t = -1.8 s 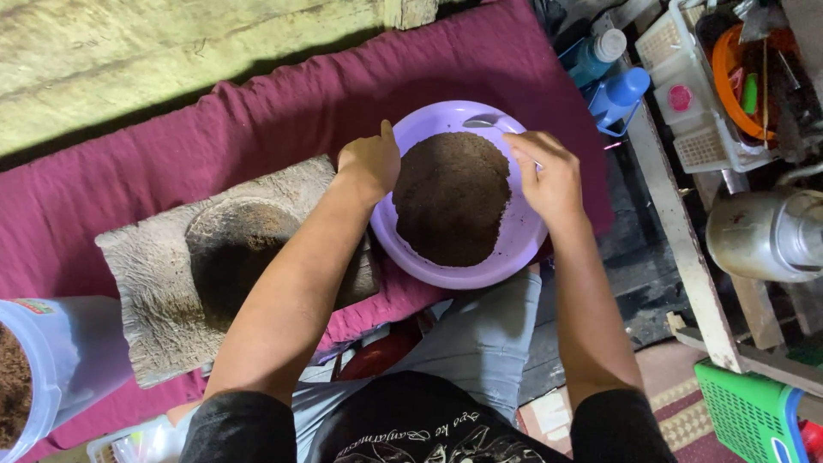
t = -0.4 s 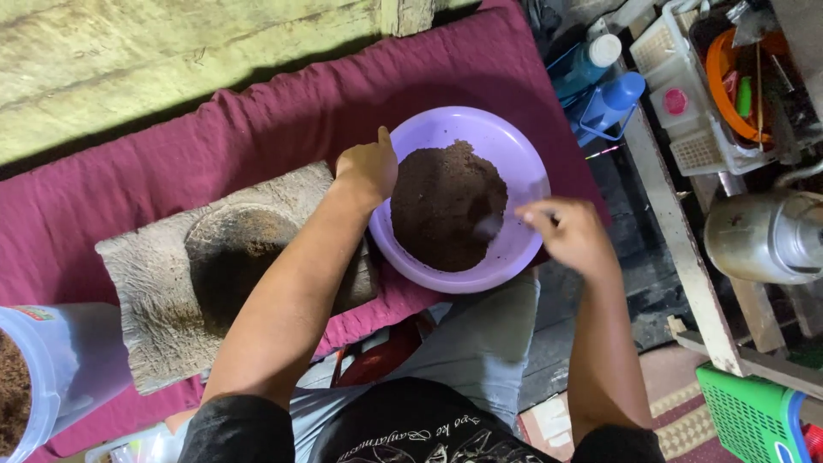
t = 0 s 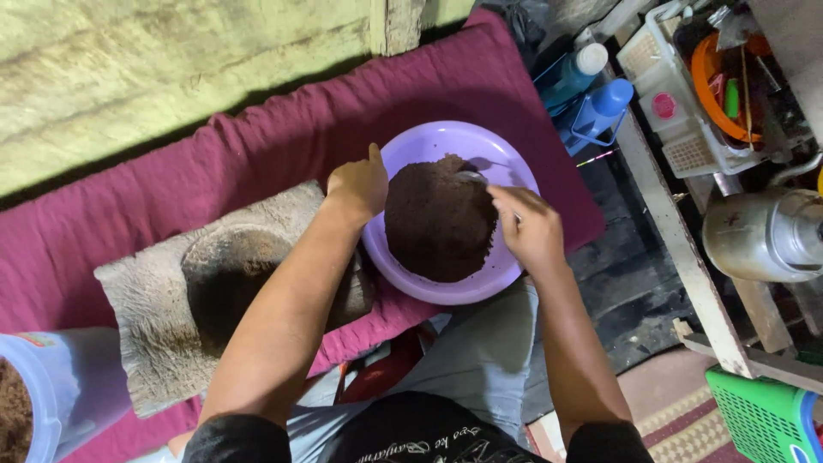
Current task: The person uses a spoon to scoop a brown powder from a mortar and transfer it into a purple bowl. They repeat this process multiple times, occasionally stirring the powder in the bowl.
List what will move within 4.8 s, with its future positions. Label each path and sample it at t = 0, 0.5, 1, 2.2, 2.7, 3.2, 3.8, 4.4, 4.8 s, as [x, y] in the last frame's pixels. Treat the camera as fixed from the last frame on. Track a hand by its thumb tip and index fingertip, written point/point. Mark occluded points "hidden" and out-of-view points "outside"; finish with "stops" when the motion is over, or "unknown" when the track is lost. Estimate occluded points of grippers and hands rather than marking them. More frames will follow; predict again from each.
metal spoon: [486, 184] [469, 216] [487, 184] [206, 317] [199, 308] [230, 312] [204, 262] [211, 296] [237, 315]
left hand: [367, 185]/[370, 150] [368, 191]/[370, 151] [369, 177]/[368, 148] [103, 333]/[106, 305] [102, 336]/[107, 308] [98, 337]/[107, 309] stops
right hand: [497, 203]/[487, 191] [476, 218]/[473, 222] [509, 194]/[495, 187] [210, 301]/[217, 319] [194, 295]/[199, 307] [239, 308]/[241, 327] [238, 265]/[219, 273] [215, 296]/[204, 305] [243, 316]/[230, 329]

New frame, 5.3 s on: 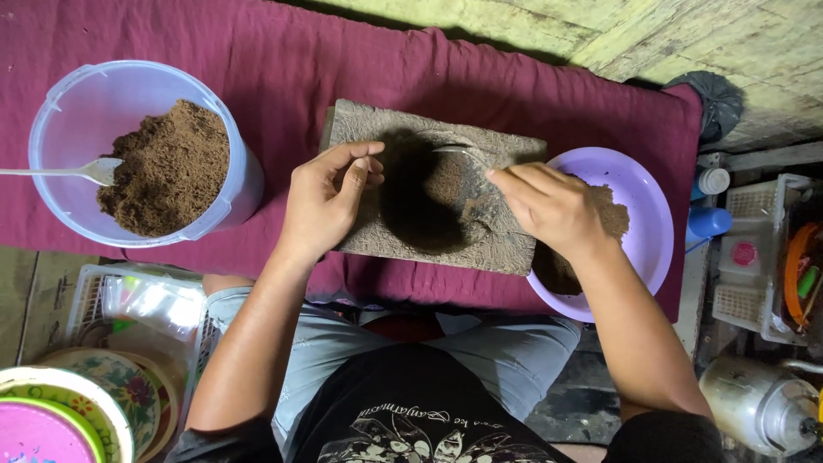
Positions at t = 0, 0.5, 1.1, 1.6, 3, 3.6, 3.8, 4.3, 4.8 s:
metal spoon: [476, 154] [465, 156] [459, 192] [473, 159] [698, 242] [603, 248] [648, 222] [621, 280] [639, 205]
left hand: [360, 161]/[382, 148] [359, 163]/[381, 150] [361, 164]/[381, 151] [342, 145]/[376, 122] [647, 178]/[648, 148] [543, 171]/[544, 169] [549, 168]/[549, 171] stops
right hand: [508, 182]/[485, 174] [492, 178]/[484, 170] [487, 189]/[475, 196] [528, 141]/[504, 143] [744, 259]/[731, 244] [630, 265]/[613, 252] [653, 254]/[650, 241] [645, 302]/[629, 292] [645, 233]/[637, 222]

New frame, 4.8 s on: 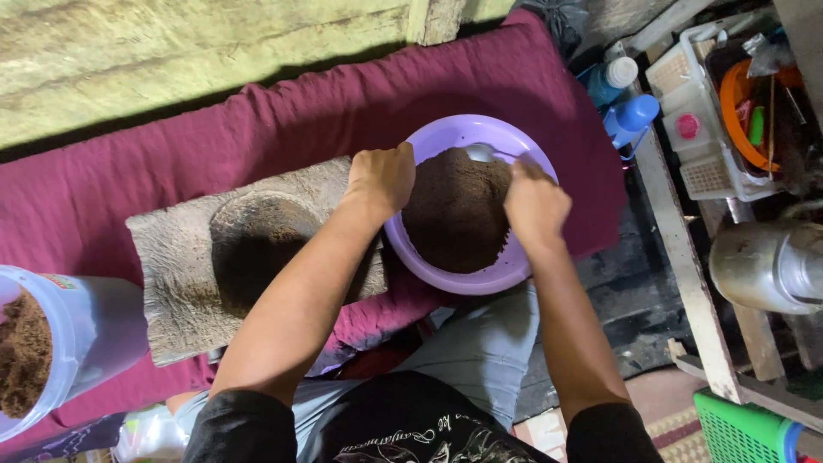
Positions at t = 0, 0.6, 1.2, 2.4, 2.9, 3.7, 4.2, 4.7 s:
metal spoon: [503, 156] [525, 221] [497, 243] [522, 198] [460, 152] [282, 272] [270, 257] [268, 232]
left hand: [394, 169]/[399, 167] [392, 173]/[398, 167] [393, 173]/[399, 167] [392, 178]/[398, 184] [323, 243]/[335, 219] [181, 303]/[186, 287] stops
right hand: [519, 181]/[513, 171] [554, 228]/[544, 228] [533, 241]/[513, 242] [549, 219]/[545, 214] [505, 172]/[494, 169] [278, 258]/[293, 263] [264, 242]/[285, 246] [289, 224]/[275, 219]

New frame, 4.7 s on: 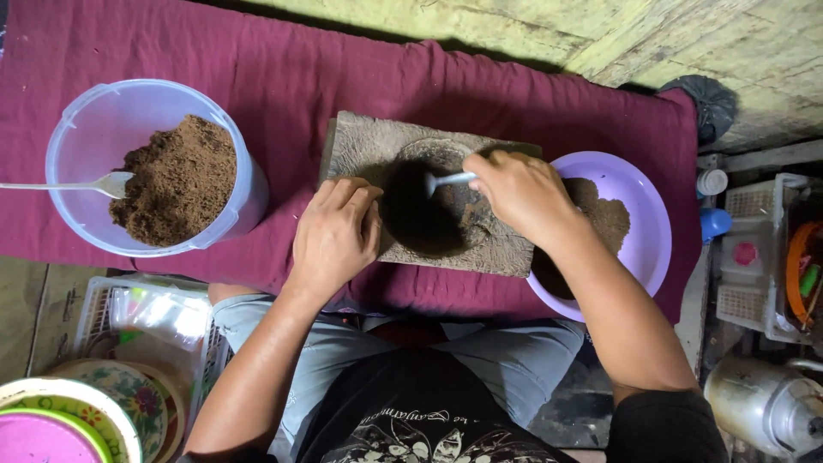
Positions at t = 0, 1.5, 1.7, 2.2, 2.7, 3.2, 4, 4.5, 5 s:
metal spoon: [454, 179] [458, 229] [461, 217] [482, 170] [521, 187] [693, 216] [653, 225] [595, 226] [598, 236]
left hand: [374, 204]/[381, 195] [376, 205]/[382, 198] [374, 206]/[382, 197] [355, 161]/[404, 140] [426, 169]/[488, 154] [631, 202]/[629, 190] [559, 252]/[535, 251] [567, 251]/[546, 252] [570, 250]/[548, 251]
right hand: [480, 181]/[464, 170] [497, 218]/[478, 221] [502, 206]/[481, 208] [535, 156]/[509, 156] [572, 178]/[546, 179] [747, 233]/[728, 225] [656, 259]/[657, 242] [616, 232]/[598, 228] [630, 255]/[606, 240]

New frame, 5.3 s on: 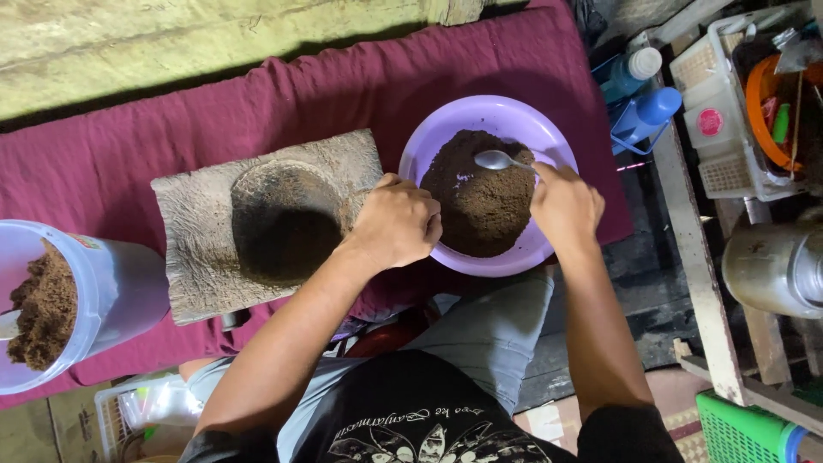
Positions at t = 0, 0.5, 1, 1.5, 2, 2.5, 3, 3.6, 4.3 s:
metal spoon: [517, 165] [500, 146] [292, 227] [285, 236] [288, 233] [283, 203] [311, 216] [308, 255] [265, 227]
left hand: [438, 220]/[427, 228] [403, 219]/[411, 214] [175, 250]/[201, 232] [192, 251]/[204, 233] [192, 254]/[207, 231] [194, 258]/[210, 233] [197, 258]/[215, 233] [200, 256]/[216, 231] [112, 245]/[147, 204]
right hand: [542, 185]/[532, 170] [544, 165]/[526, 152] [326, 208]/[316, 209] [292, 218]/[292, 230] [301, 211]/[297, 227] [300, 191]/[292, 192] [338, 208]/[331, 209] [338, 239]/[327, 243] [305, 199]/[289, 207]

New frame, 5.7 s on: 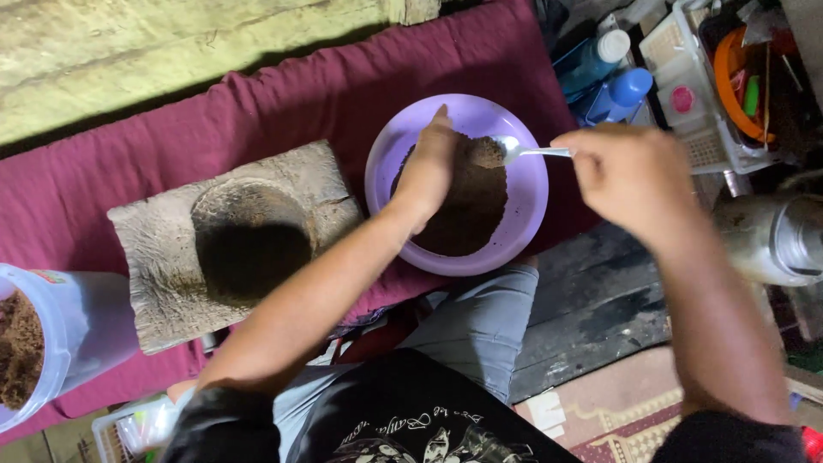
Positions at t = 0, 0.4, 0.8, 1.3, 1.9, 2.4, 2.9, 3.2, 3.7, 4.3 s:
metal spoon: [529, 152] [523, 145] [481, 187] [481, 149] [490, 136] [310, 183] [228, 219] [246, 265] [261, 260] [249, 242]
left hand: [439, 114]/[443, 102] [424, 157]/[412, 166] [411, 176]/[397, 161] [401, 192]/[387, 189] [391, 189]/[393, 179] [166, 251]/[184, 230] [140, 269]/[148, 246] stops
right hand: [583, 149]/[552, 145] [548, 162]/[544, 162] [517, 199]/[510, 200] [506, 171]/[501, 158] [527, 156]/[514, 145] [353, 180]/[336, 174] [259, 212]/[243, 212] [254, 252]/[256, 258] [271, 241]/[276, 251] [253, 225]/[261, 232]

